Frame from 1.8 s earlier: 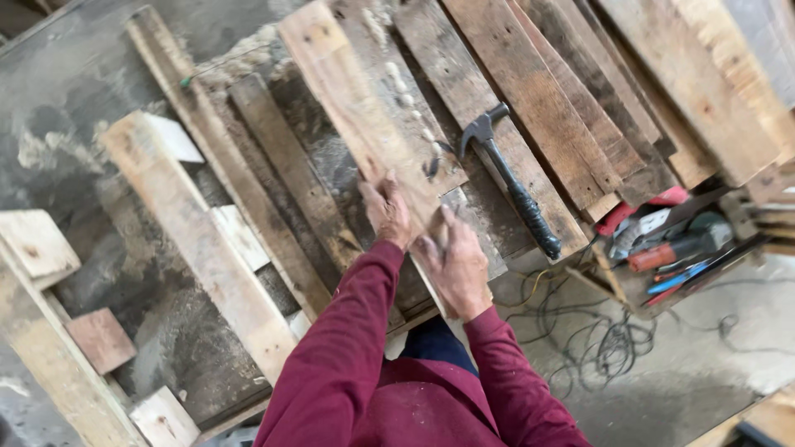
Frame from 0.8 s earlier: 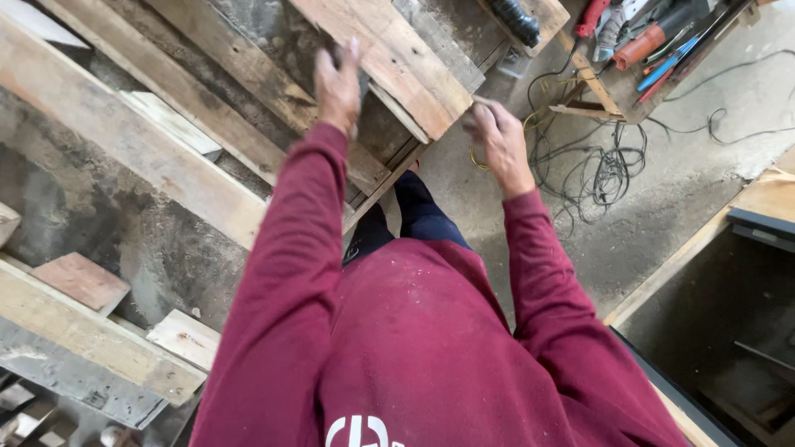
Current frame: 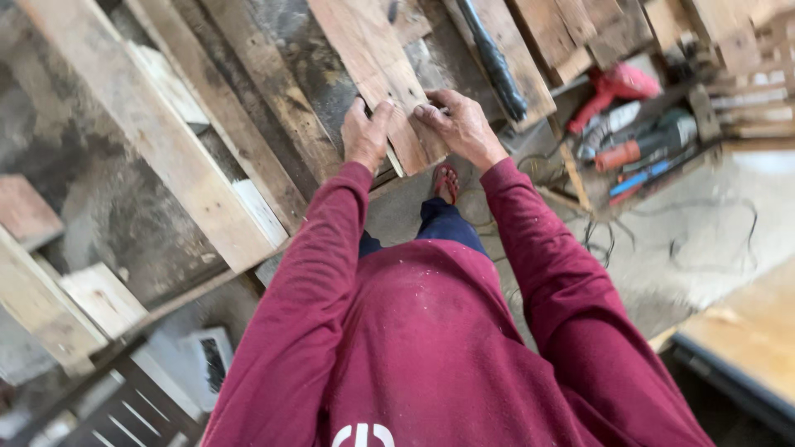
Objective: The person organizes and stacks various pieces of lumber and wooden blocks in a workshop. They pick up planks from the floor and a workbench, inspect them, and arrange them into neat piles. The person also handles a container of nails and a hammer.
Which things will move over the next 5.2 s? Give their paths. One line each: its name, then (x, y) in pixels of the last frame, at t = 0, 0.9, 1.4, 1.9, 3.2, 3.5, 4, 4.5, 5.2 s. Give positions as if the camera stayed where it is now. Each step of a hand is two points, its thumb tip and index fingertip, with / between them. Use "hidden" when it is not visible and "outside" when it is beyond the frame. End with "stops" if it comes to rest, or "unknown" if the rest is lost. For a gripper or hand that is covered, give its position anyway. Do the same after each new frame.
pale pinkish plank: (360, 43) (381, 63) (350, 12) outside outside stops
left hand: (388, 97)/(378, 101) (386, 96)/(356, 96) (396, 111)/(373, 134) (394, 105)/(387, 134) (263, 259)/(242, 246) (178, 269)/(150, 259) (192, 281)/(183, 271) (245, 272)/(258, 266) outside
right hand: (420, 109)/(428, 92) (405, 73)/(409, 59) (394, 55)/(395, 66) (399, 38)/(402, 31) (220, 204)/(225, 184) (221, 203)/(221, 181) (254, 199)/(249, 182) (307, 235)/(306, 219) (600, 29)/(588, 22)

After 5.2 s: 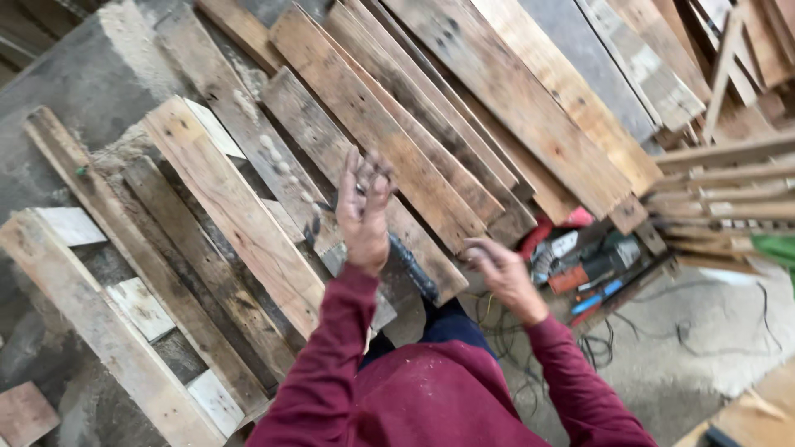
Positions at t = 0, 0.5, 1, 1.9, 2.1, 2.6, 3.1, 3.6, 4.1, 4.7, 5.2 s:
stack of short brown planks: (391, 130) (391, 130) (376, 134) (348, 131) (351, 125) (351, 125) (351, 125) (351, 125) (349, 135) (331, 107) (332, 109)
long weathered plank with dark knots: (515, 93) (467, 29) (426, 43) (425, 30) (426, 33) (430, 9) outside (420, 47) (431, 96) (385, 90) (369, 86)
long yellowish plank: (571, 87) (571, 87) (571, 87) (571, 87) outside outside outside (528, 30) (533, 26) (438, 19) (389, 45)
long reddish-brown plank: (627, 214) (627, 214) (627, 214) (627, 214) (497, 64) (450, 15) (460, 32) (471, 51) stops
short dark brown plank: (509, 221) (509, 221) (374, 56) (391, 66) (393, 71) (393, 71) (393, 71) (393, 71) (377, 69) (346, 73) (337, 85)
left hand: (386, 191)/(366, 170) (501, 173)/(498, 147) (473, 173)/(458, 167) (496, 138)/(480, 93) (508, 122)/(490, 82) (509, 108)/(476, 74) (498, 101)/(467, 82) (482, 104)/(474, 81) (446, 128)/(433, 131) (421, 147)/(407, 130) (418, 146)/(388, 114)
right hand: (472, 254)/(465, 243) (554, 152)/(586, 125) (498, 181)/(522, 172) (527, 124)/(564, 90) (529, 120)/(583, 71) (509, 133)/(528, 105) (503, 128)/(513, 119) (510, 126)/(510, 117) (550, 114)/(561, 112) (461, 137)/(479, 107) (440, 138)/(453, 124)

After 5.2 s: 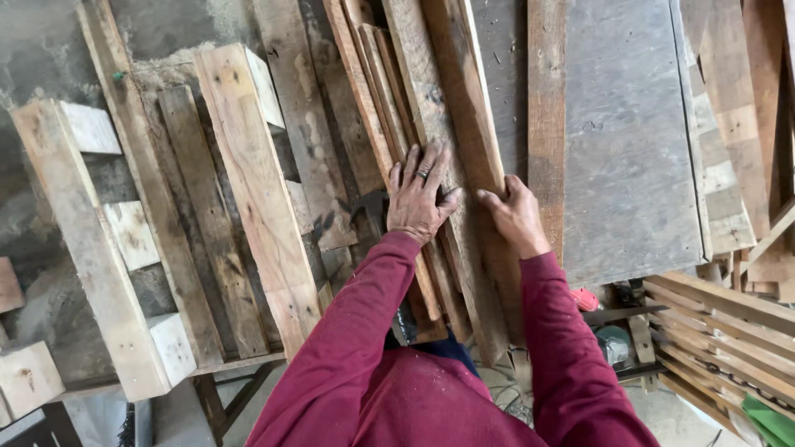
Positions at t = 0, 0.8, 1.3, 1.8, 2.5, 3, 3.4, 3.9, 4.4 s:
stack of short brown planks: (385, 124) (408, 148) (434, 143) (467, 189) (467, 189) (465, 212) stops
long weathered plank with dark knots: (432, 118) (520, 153) (526, 181) (531, 209) stops
long yellowish plank: (472, 118) (630, 201) (520, 181) (417, 168) (349, 253) (372, 251) (363, 232) (361, 211) (411, 270)
short dark brown plank: (400, 112) (468, 125) (477, 140) (494, 296) stops
left hand: (457, 194)/(440, 152) (504, 166)/(508, 145) (481, 179)/(450, 156) (418, 244)/(411, 198) (327, 228)/(359, 209) (364, 226)/(376, 228) (328, 231)/(387, 210) (337, 204)/(388, 190) (390, 140)/(400, 136)
right hand: (482, 193)/(500, 183) (589, 296)/(596, 278) (517, 289)/(528, 266) (439, 293)/(453, 266) (465, 310)/(490, 310) (497, 322)/(500, 311) (438, 380)/(431, 368) (406, 366)/(422, 321) (429, 372)/(405, 321)

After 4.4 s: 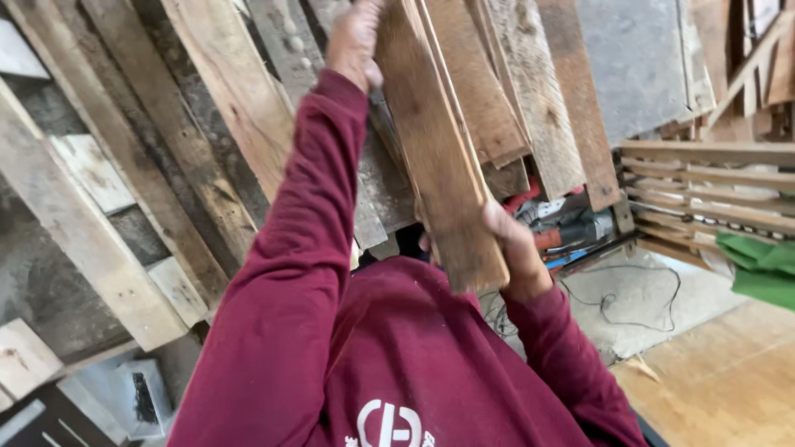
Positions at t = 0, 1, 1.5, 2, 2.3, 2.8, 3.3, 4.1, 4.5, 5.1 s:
long weathered plank with dark knots: (537, 81) (537, 81) (537, 81) (537, 81) (537, 81) (537, 81) (537, 94) (528, 131) stops
long yellowish plank: (435, 137) (357, 75) (338, 90) (414, 91) (462, 65) (440, 54) (436, 88) (397, 64) (361, 56) (493, 71)
short dark brown plank: (507, 180) (507, 180) (507, 180) (507, 180) (507, 180) (507, 180) (507, 180) (456, 105) (449, 54) outside
left hand: outside/(390, 3) outside (380, 49)/outside (427, 124)/(377, 59) (468, 122)/(427, 84) (434, 111)/(407, 63) (436, 119)/(419, 90) (402, 149)/(389, 125) (388, 150)/(366, 122) (490, 128)/(467, 105)
right hand: (488, 209)/(440, 184) (416, 144)/(351, 144) (390, 152)/(348, 147) (393, 228)/(431, 157) (409, 194)/(457, 142) (482, 215)/(479, 199) (564, 181)/(560, 183) (494, 200)/(498, 190) (520, 178)/(517, 177) (503, 190)/(513, 164)

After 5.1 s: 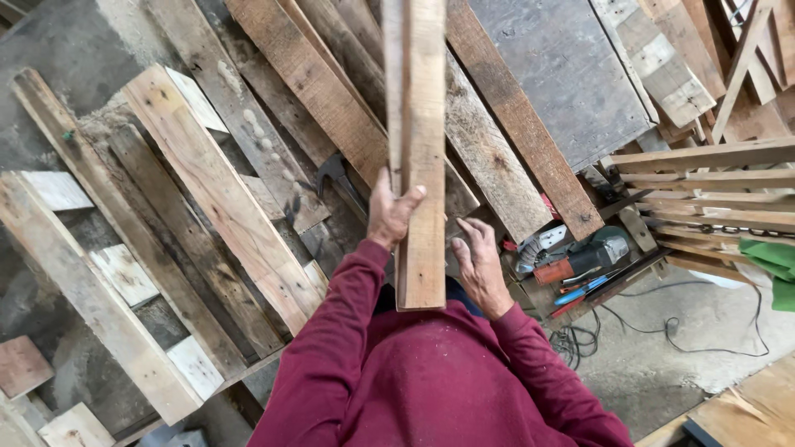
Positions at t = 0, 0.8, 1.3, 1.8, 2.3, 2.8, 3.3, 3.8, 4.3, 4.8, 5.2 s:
long yellowish plank: (420, 137) (478, 195) (478, 195) (478, 195) hidden hidden hidden hidden hidden hidden hidden
long narrow grey wood strip: (700, 129) (700, 129) (700, 129) (700, 129) (700, 129) (700, 129) (700, 129) outside outside outside outside
left hand: (424, 188)/(408, 168) (460, 346)/(467, 330) (509, 440)/(510, 424) outside outside/(778, 425) outside outside (773, 175)/(747, 175) (717, 158)/(691, 165) (777, 103)/(743, 107) (724, 86)/(659, 103)
right hand: (453, 241)/(461, 214) (445, 360)/(454, 345) (497, 439)/(496, 432) outside outside outside outside outside (756, 165)/(744, 163) outside/(784, 143) (782, 83)/(774, 71)

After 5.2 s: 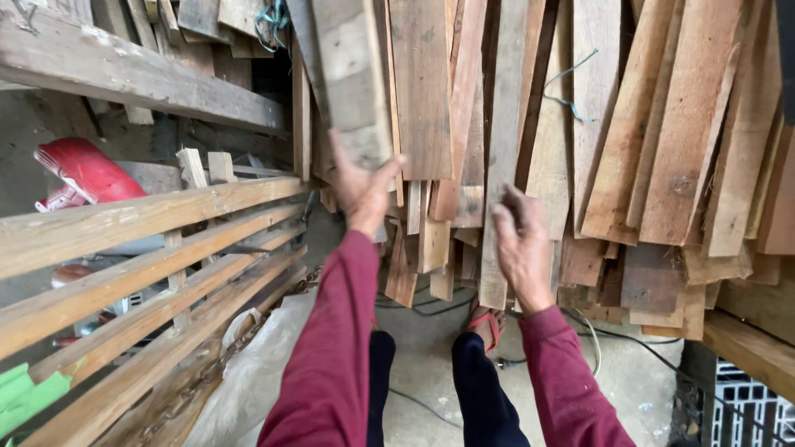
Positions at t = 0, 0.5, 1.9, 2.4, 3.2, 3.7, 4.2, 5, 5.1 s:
grey plank with pale patches: (352, 75) (270, 80) stops
wide grey-brown plank: (422, 87) (503, 114) hidden hidden hidden hidden hidden hidden hidden
bunch of reddish and pale planks: (457, 124) (457, 124) (426, 179) (497, 217) (469, 301) (402, 294) hidden hidden hidden
left hand: (409, 157)/(333, 130) (403, 188)/(372, 160) (410, 235)/(412, 205) (449, 395)/(455, 345) (467, 433)/(514, 407) (439, 439)/(442, 392) unknown
right hand: (497, 211)/(510, 189) (526, 166)/(526, 159) (462, 219)/(466, 199) (552, 405)/(548, 347) (531, 301)/(517, 272) (431, 347)/(462, 271) unknown

